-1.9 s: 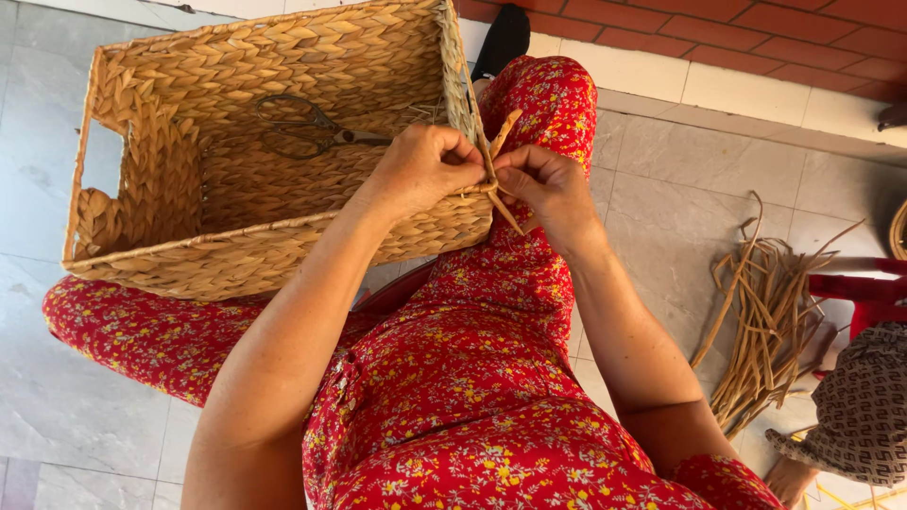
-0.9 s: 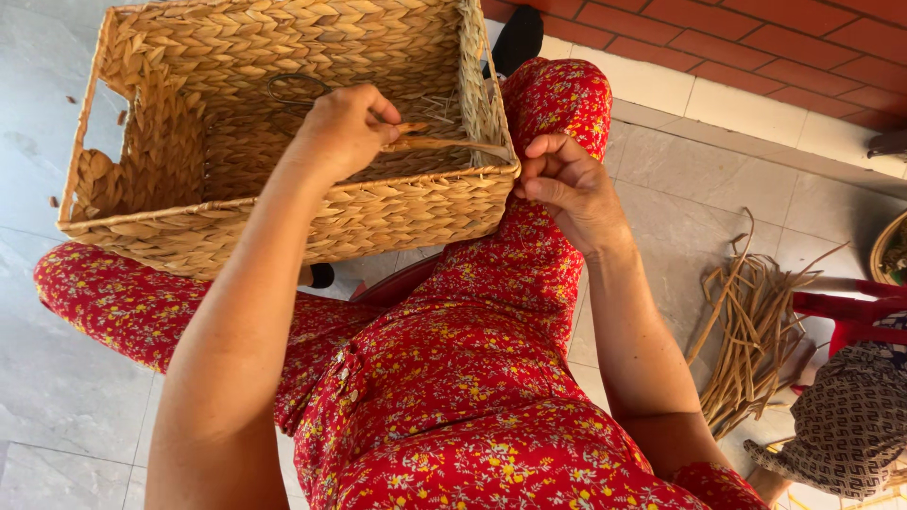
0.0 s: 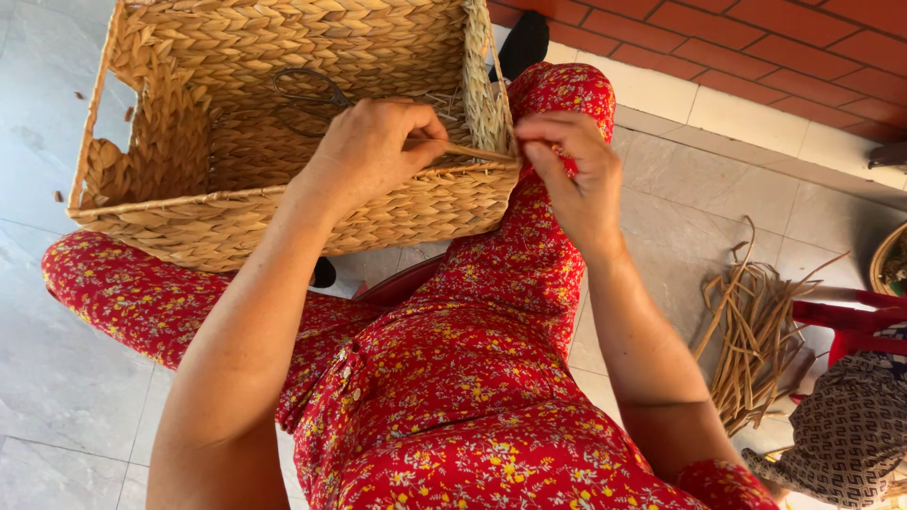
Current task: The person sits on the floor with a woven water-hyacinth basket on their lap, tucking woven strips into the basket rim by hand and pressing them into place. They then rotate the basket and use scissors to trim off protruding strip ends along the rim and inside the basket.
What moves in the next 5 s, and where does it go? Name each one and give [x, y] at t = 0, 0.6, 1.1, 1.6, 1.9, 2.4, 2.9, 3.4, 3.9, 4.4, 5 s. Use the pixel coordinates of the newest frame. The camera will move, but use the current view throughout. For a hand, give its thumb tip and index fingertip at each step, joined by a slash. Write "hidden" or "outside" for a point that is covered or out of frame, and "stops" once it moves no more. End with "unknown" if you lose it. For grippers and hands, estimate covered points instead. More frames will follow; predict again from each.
woven water-hyacinth basket: [295, 120] [295, 120] [295, 120] [284, 114] [289, 112] [285, 110] [281, 111] [288, 105] [274, 103] [251, 107] [241, 107]
dried water-hyacinth strip: [465, 150] [343, 94] [343, 77] [454, 99] [511, 111] [508, 118] [491, 137] [471, 216] [437, 251] [354, 259] [418, 252]
left hand: [441, 150]/[436, 146] [312, 91]/[304, 76] [297, 72]/[293, 67] [458, 209]/[469, 168] [467, 209]/[478, 157] [469, 209]/[474, 158] [483, 183]/[473, 167] [453, 289]/[437, 283] [344, 362]/[341, 355] [258, 309]/[253, 299] [352, 298]/[352, 285]
right hand: [532, 145]/[527, 129] [374, 100]/[354, 76] [390, 86]/[374, 81] unknown

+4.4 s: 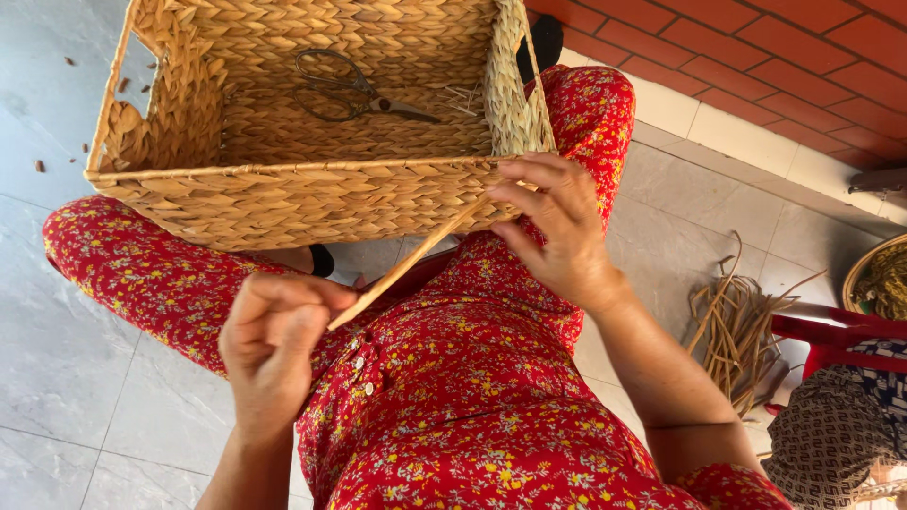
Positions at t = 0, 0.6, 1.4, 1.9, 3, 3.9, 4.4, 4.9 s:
woven water-hyacinth basket: [323, 102] [323, 102] [323, 106] [327, 111] [325, 109] [314, 103] [312, 85] [312, 85]
dried water-hyacinth strip: [411, 261] [474, 259] [575, 209] [550, 217] [549, 204] [443, 134] [392, 115] [452, 23]
left hand: [316, 306]/[309, 295] [410, 301]/[412, 287] [503, 179]/[501, 163] [494, 161]/[502, 158] [494, 156]/[511, 155] [380, 86]/[363, 94] [286, 73]/[295, 75] [381, 111]/[388, 95]
right hand: [497, 223]/[501, 185] [514, 225]/[515, 209] [594, 230]/[610, 229] [556, 249]/[574, 256] [568, 231]/[573, 240] [526, 184]/[540, 166] [516, 109]/[507, 78] [472, 32]/[458, 14]

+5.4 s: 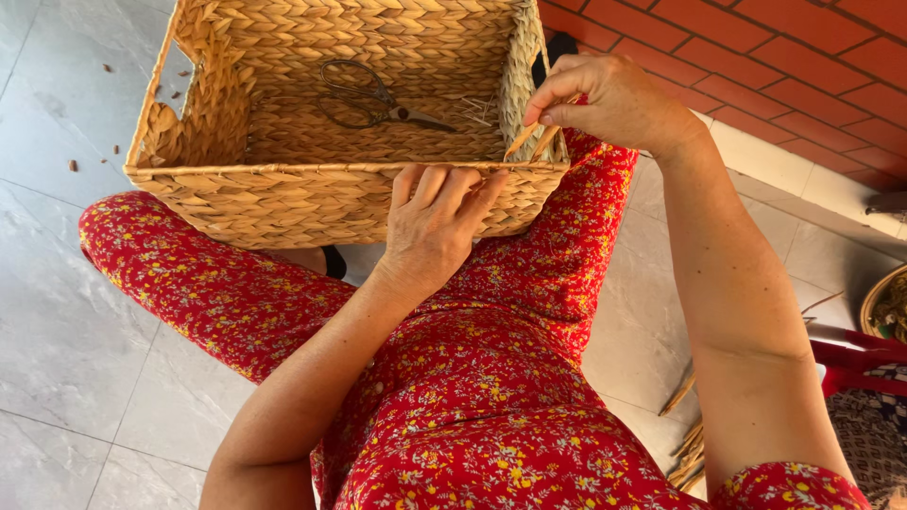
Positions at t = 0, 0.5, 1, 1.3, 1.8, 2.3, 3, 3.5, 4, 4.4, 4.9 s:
woven water-hyacinth basket: [349, 106] [352, 106] [352, 107] [356, 108] [363, 116] [362, 122] [355, 124] stops
dried water-hyacinth strip: [530, 132] [528, 138] [514, 149] [502, 178] [442, 236] [433, 234] [529, 197] [488, 179] [498, 181] [496, 182] [490, 169]
left hand: [480, 199]/[500, 173] [491, 198]/[494, 177] [500, 174]/[490, 184] [482, 227]/[472, 235] [385, 282]/[366, 291] [366, 268]/[340, 277] [483, 182]/[477, 174] [484, 185]/[483, 171] [485, 174]/[493, 170] [486, 175]/[493, 172] [484, 158]/[475, 153]
right hand: [545, 125]/[531, 117] [534, 128]/[521, 129] [523, 142]/[509, 142] [514, 155]/[501, 140] [533, 174]/[523, 149] [510, 199]/[507, 151] [540, 209]/[552, 200] [501, 209]/[492, 185] [499, 195]/[514, 189] [493, 189]/[508, 189] [510, 208]/[508, 187]

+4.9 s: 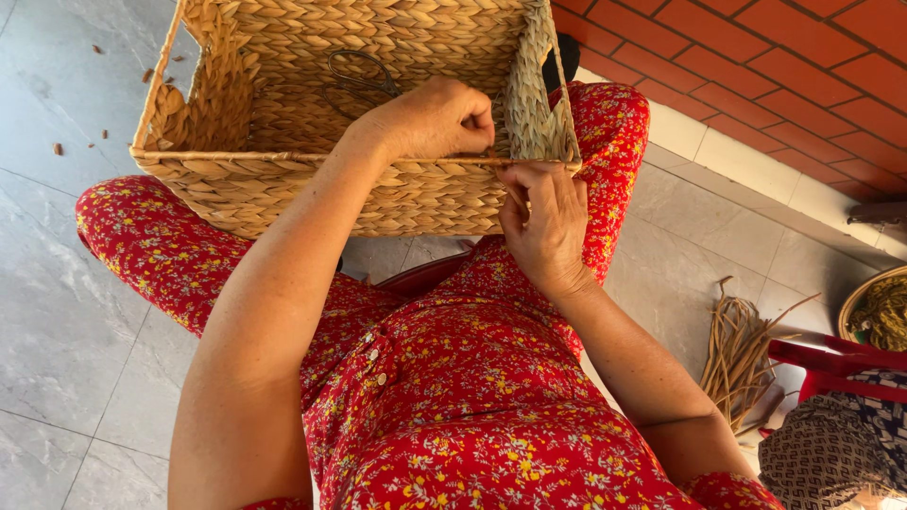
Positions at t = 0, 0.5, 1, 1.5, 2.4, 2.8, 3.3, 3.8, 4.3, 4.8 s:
woven water-hyacinth basket: [359, 98] [361, 104] [366, 99] [370, 93] [372, 102] [374, 103] [379, 97] stops
dried water-hyacinth strip: [493, 156] [448, 119] [418, 122] [486, 79] [492, 144] [488, 147] [440, 200] [420, 204] [504, 186] [498, 173]
left hand: [487, 145]/[477, 140] [401, 64]/[382, 49] [346, 81]/[340, 81] [445, 178]/[448, 157] [465, 193]/[474, 173] [474, 176]/[461, 176] [397, 228]/[384, 237] [361, 227]/[354, 238] [441, 170]/[438, 139] [459, 167]/[452, 156]
right hand: [513, 196]/[513, 173] [525, 187]/[535, 174] [457, 120]/[444, 100] [498, 88]/[484, 75] [499, 130]/[488, 130] [491, 141]/[482, 137] [496, 124]/[486, 115] [522, 136]/[516, 119] [506, 234]/[501, 219] [511, 193]/[525, 187]

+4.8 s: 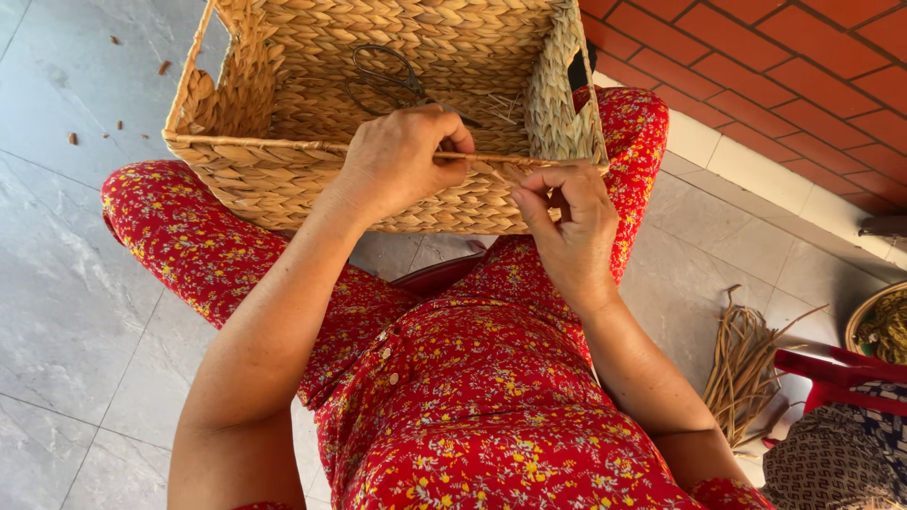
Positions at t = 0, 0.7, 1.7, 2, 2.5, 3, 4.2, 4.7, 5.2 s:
dried water-hyacinth strip: [505, 173] [483, 161] [483, 159] [472, 171] [444, 118] [457, 95] [451, 153] [444, 184] [432, 170]
left hand: [465, 166]/[458, 155] [461, 147]/[469, 150] [477, 159]/[478, 155] [470, 140]/[462, 142] [421, 77]/[400, 65] [400, 104]/[398, 99] [448, 171]/[442, 162] [427, 202]/[414, 205] [408, 184]/[392, 186]
right hand: [517, 193]/[531, 188] [490, 172]/[502, 170] [484, 165]/[497, 169] [498, 179]/[506, 166] [482, 126]/[478, 114] [452, 84]/[447, 81] [460, 150]/[453, 143] [465, 141]/[452, 133] [469, 129]/[461, 115]

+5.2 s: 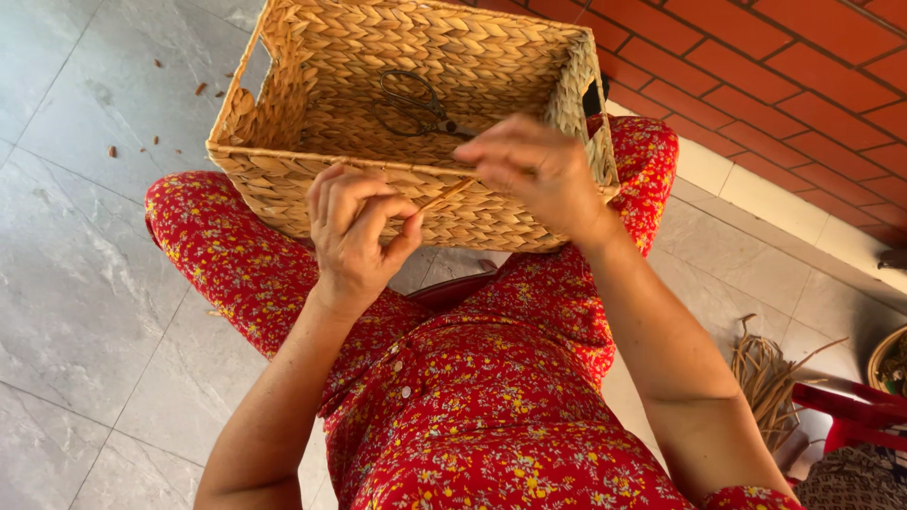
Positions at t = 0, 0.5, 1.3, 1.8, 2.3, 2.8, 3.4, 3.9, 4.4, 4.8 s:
woven water-hyacinth basket: [418, 119] [421, 117] [423, 116] [427, 117] [424, 116] [428, 119] [431, 118] [430, 117] [436, 118] [439, 117]
dried water-hyacinth strip: [444, 197] [466, 171] [464, 161] [451, 147] [460, 130] [446, 156] [438, 169] [422, 164] stops
left hand: [420, 209]/[405, 210] [436, 174]/[444, 162] [457, 155]/[466, 152] [449, 131]/[445, 139] [415, 102]/[410, 104] [430, 185]/[435, 171] [442, 179]/[424, 177] [396, 176]/[385, 166] [406, 173]/[408, 153] [403, 173]/[413, 145]
right hand: [480, 160]/[472, 147] [486, 183]/[494, 173] [471, 174]/[483, 173] [472, 148]/[484, 145] [454, 127]/[451, 129] [456, 151]/[450, 146] [452, 154]/[435, 150] [459, 158]/[456, 137] [433, 166]/[443, 154] [436, 163]/[446, 156]

